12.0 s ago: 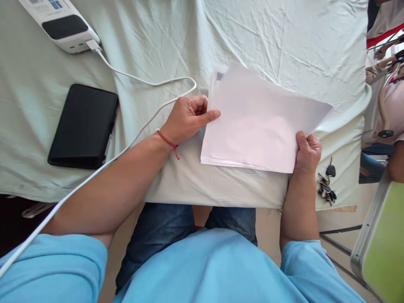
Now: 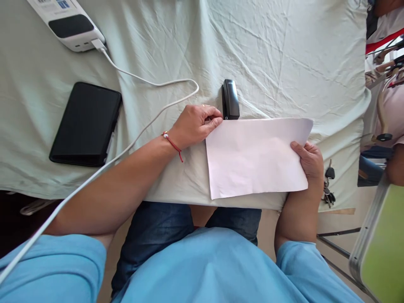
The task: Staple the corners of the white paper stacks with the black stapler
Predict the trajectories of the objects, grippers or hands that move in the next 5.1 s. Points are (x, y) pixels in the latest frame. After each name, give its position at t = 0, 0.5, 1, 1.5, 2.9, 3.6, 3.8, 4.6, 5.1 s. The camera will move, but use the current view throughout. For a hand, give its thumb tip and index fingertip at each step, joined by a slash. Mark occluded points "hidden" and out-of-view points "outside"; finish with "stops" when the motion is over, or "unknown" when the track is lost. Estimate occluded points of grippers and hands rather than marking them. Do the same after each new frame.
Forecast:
white paper stack: (258, 157) (259, 156) (260, 157) (262, 157) (254, 166) (256, 160) (255, 158) (242, 157) (237, 156)
black stapler: (230, 99) (230, 99) (230, 99) (229, 98) (227, 89) stops
left hand: (219, 120)/(221, 124) (216, 120)/(218, 124) (215, 114)/(217, 115) (221, 116)/(237, 115) (223, 109)/(213, 111) (224, 124)/(222, 129) (222, 120)/(220, 128) (224, 121)/(221, 131) (216, 117)/(220, 119)
right hand: (289, 141)/(291, 141) (292, 140)/(290, 141) (292, 141)/(292, 142) (293, 142)/(294, 143) (292, 143)/(291, 145) (295, 143)/(295, 147) (294, 142)/(294, 147) (275, 126)/(273, 118) (258, 126)/(253, 127)

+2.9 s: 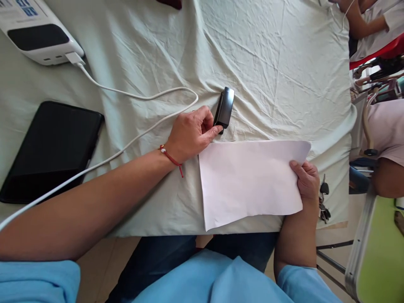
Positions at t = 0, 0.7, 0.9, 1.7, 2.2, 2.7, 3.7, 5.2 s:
white paper stack: (251, 183) (254, 179) (252, 176) (240, 179) (235, 177) stops
left hand: (220, 128)/(209, 130) (220, 143)/(218, 146) (219, 138)/(216, 145) (221, 140)/(218, 149) (212, 136)/(217, 138) (215, 142)/(216, 138) (214, 142)/(218, 127) (228, 137)/(204, 142)
right hand: (289, 161)/(287, 161) (292, 160)/(291, 163) (290, 160)/(290, 163) (273, 147)/(271, 138) (255, 144)/(250, 144) (261, 143)/(259, 146) (261, 143)/(261, 146) unknown

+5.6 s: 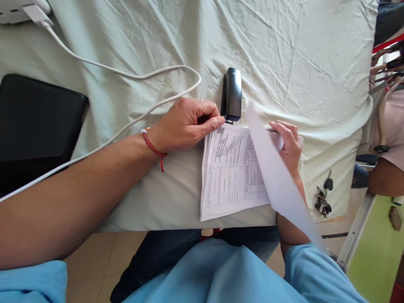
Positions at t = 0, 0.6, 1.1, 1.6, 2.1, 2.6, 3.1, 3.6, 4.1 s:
white paper stack: (246, 171) (244, 169) (244, 169) (241, 174) (243, 167) (249, 166) (249, 167) (256, 168) (256, 166)
left hand: (228, 124)/(210, 132) (230, 117)/(221, 122) (223, 125)/(223, 117) (220, 132)/(221, 135) (222, 128)/(220, 129) (220, 129)/(217, 132) (221, 131)/(220, 133) (218, 125)/(222, 124) (217, 125)/(238, 106)

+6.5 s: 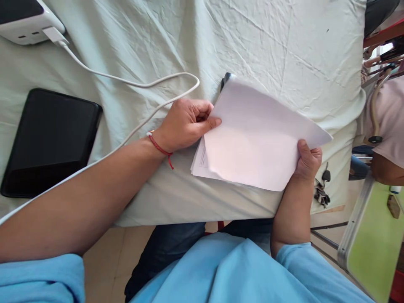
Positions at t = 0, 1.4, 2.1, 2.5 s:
white paper stack: (258, 137) (271, 116) (272, 113) (272, 118)
left hand: (226, 124)/(210, 127) (223, 129)/(201, 131) (229, 119)/(197, 127) (231, 123)/(202, 126)

